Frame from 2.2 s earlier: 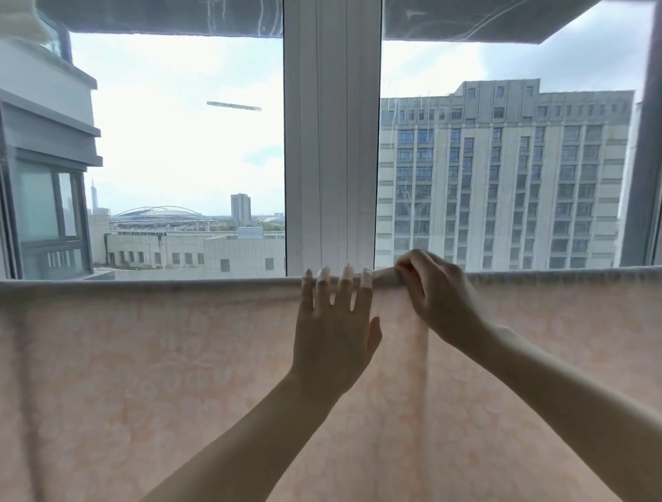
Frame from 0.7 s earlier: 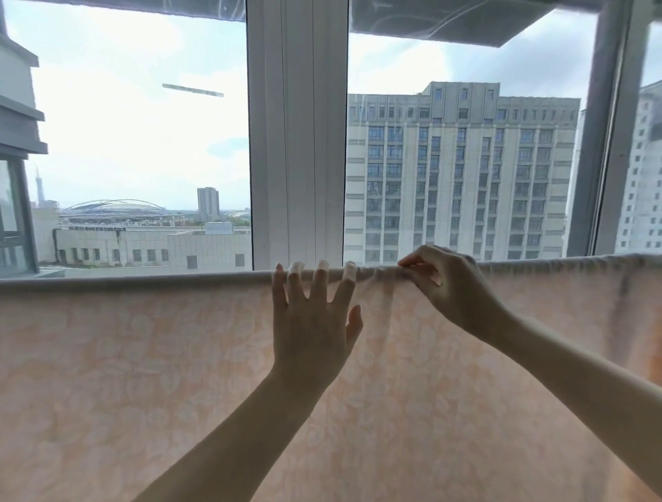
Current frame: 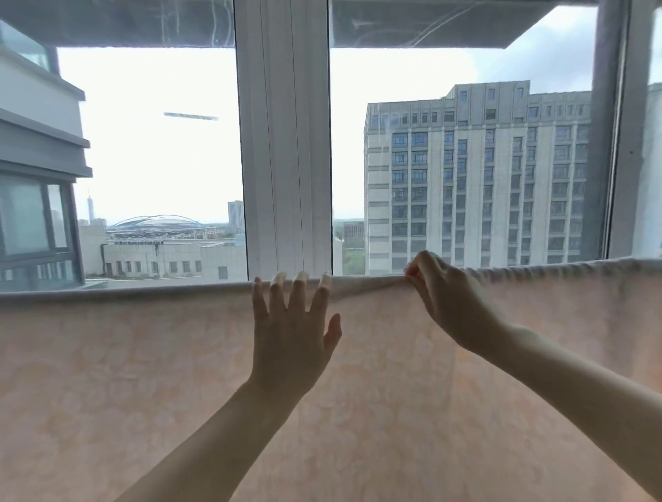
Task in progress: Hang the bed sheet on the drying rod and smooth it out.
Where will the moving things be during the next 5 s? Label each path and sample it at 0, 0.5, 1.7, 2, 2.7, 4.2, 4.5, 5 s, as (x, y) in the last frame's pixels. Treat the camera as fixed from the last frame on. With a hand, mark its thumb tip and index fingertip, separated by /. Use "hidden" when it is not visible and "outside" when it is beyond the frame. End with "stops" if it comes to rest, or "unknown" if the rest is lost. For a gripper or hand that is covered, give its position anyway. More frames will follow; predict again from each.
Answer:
peach leaf-patterned bed sheet: (331, 398) (352, 399) (393, 396) (397, 397) (427, 394) (390, 365) (376, 361) (380, 360)
left hand: (332, 314)/(317, 279) (366, 309)/(350, 282) (392, 311)/(374, 275) (395, 310)/(372, 275) (452, 308)/(425, 280) (489, 323)/(472, 277) (474, 319)/(459, 279) (471, 307)/(452, 270)
right hand: (407, 275)/(414, 279) (407, 264)/(403, 264) (446, 278)/(441, 270) (455, 256)/(451, 257) (478, 272)/(482, 272) (520, 264)/(513, 263) (525, 278)/(519, 266) (559, 253)/(562, 253)

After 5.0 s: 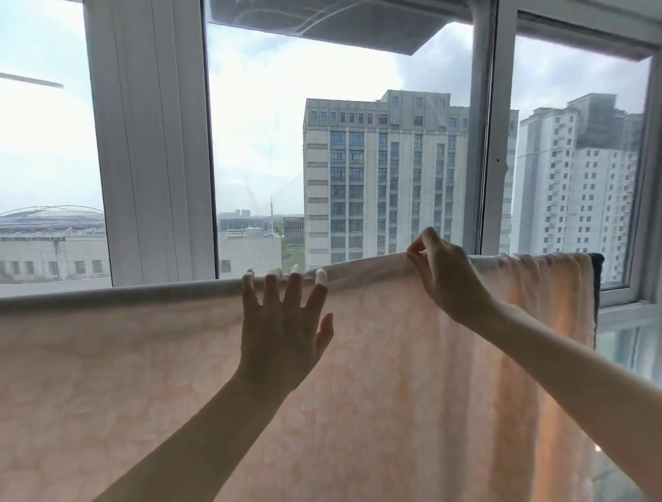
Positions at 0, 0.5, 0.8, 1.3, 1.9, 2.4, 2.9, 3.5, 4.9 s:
peach leaf-patterned bed sheet: (217, 378) (253, 378) (277, 376) (268, 375) (311, 370) (323, 370) (321, 371) (339, 367) (348, 356)
left hand: (324, 310)/(307, 271) (356, 307)/(340, 270) (376, 304)/(363, 269) (361, 304)/(355, 265) (403, 299)/(380, 270) (394, 296)/(378, 268) (395, 298)/(383, 267) (430, 300)/(427, 264) (443, 293)/(439, 261)
right hand: (408, 253)/(411, 253) (412, 267)/(413, 266) (412, 274)/(415, 270) (393, 246)/(394, 256) (427, 265)/(426, 260) (436, 261)/(433, 260) (476, 257)/(472, 259) (466, 253)/(467, 250) (470, 257)/(468, 256)

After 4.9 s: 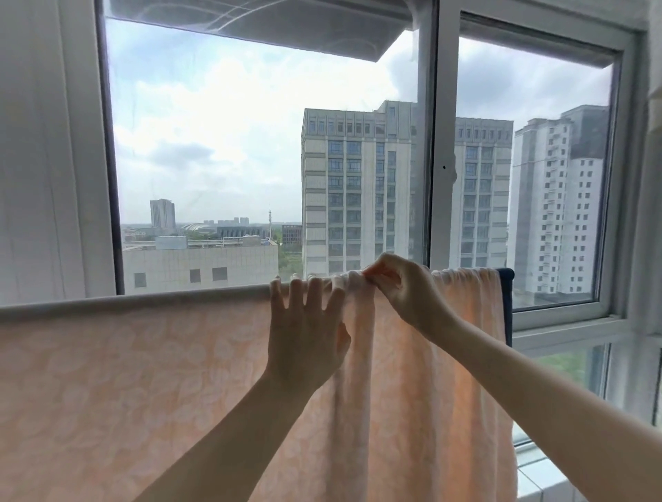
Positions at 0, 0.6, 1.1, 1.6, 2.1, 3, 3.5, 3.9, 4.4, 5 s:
peach leaf-patterned bed sheet: (197, 398) (196, 404) (243, 391) (267, 390) (281, 390) (333, 383) (321, 383) (343, 382) (353, 381) (343, 363)
left hand: (335, 319)/(330, 281) (330, 309)/(314, 280) (352, 304)/(330, 280) (377, 309)/(360, 275) (387, 304)/(364, 276) (414, 304)/(391, 280) (417, 301)/(394, 279) (444, 304)/(418, 281) (439, 303)/(417, 276) (461, 304)/(442, 275)
right hand: (366, 277)/(363, 275) (364, 274)/(364, 274) (430, 264)/(429, 266) (419, 260)/(416, 266) (409, 262)/(410, 268) (450, 274)/(439, 271) (493, 257)/(488, 256) (461, 277)/(455, 272) (489, 262)/(483, 263) (463, 259)/(470, 272)

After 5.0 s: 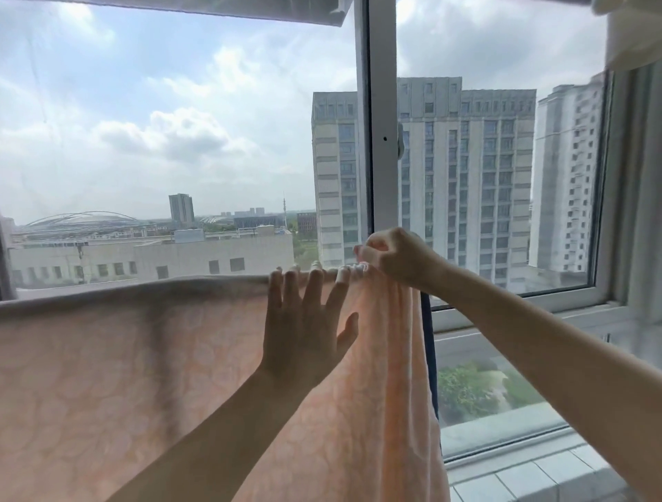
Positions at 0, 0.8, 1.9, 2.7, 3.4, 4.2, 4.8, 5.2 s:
peach leaf-patterned bed sheet: (165, 393) (167, 403) (221, 391) (226, 381) (226, 382) (219, 387) (229, 389) (210, 381)
left hand: (349, 309)/(332, 272) (362, 306)/(337, 266) (378, 301)/(341, 282) (377, 310)/(338, 285) (381, 311)/(343, 280) (370, 308)/(338, 274) (369, 304)/(339, 270) (330, 278)/(317, 276)
right hand: (357, 252)/(366, 268) (370, 241)/(378, 251) (439, 242)/(439, 241) (418, 240)/(412, 240) (408, 256)/(406, 257) (439, 215)/(439, 217) (417, 266)/(409, 260) (426, 245)/(420, 247)

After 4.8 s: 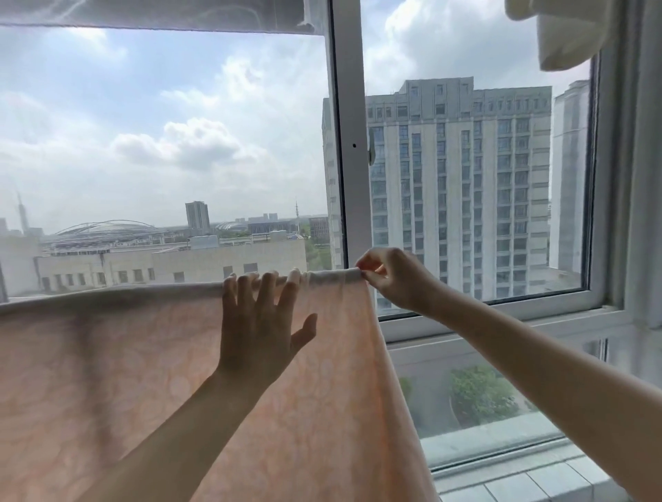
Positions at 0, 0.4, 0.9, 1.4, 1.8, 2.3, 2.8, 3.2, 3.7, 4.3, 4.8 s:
peach leaf-patterned bed sheet: (160, 393) (139, 386) (108, 401) (103, 405) (161, 444) (165, 458) (152, 490) (150, 480) (192, 464) (148, 455) (50, 471)
left hand: (309, 310)/(284, 277) (266, 285)/(260, 284) (240, 299)/(242, 282) (248, 299)/(255, 275) (236, 294)/(237, 279) (232, 282)/(233, 279) (224, 324)/(235, 317) (179, 291)/(184, 310) (162, 286)/(174, 297) (150, 316)/(169, 337) (29, 296)/(58, 336)
right hand: (363, 272)/(357, 267) (371, 252)/(367, 254) (343, 264)/(330, 260) (343, 256)/(342, 265) (369, 292)/(380, 302) (381, 258)/(378, 266) (331, 283)/(321, 263) (230, 285)/(238, 281) (235, 295)/(239, 293) (197, 334)/(181, 275) (171, 331)/(122, 293)

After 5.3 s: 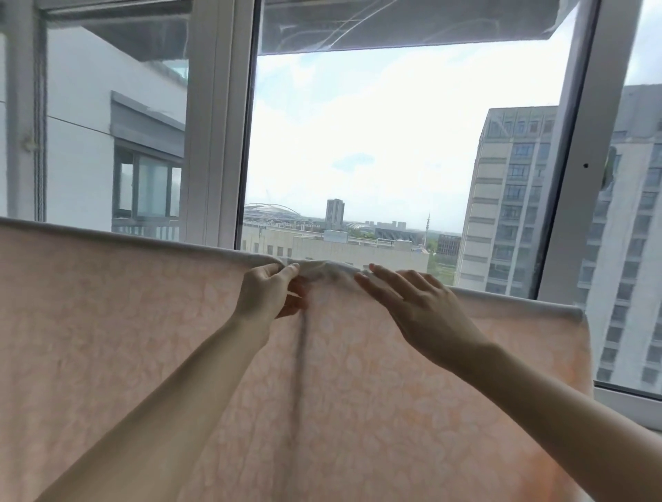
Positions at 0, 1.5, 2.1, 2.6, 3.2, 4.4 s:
peach leaf-patterned bed sheet: (290, 383) (236, 386) (213, 367) (202, 359) (207, 349) (154, 337)
left hand: (295, 267)/(302, 279) (235, 254)/(240, 265) (229, 262)/(234, 278) (194, 267)/(199, 247) (187, 275)/(192, 264) (136, 253)/(138, 249)
right hand: (386, 308)/(363, 271) (298, 288)/(271, 253) (255, 283)/(244, 242) (254, 280)/(233, 245) (248, 281)/(233, 251) (213, 269)/(190, 249)

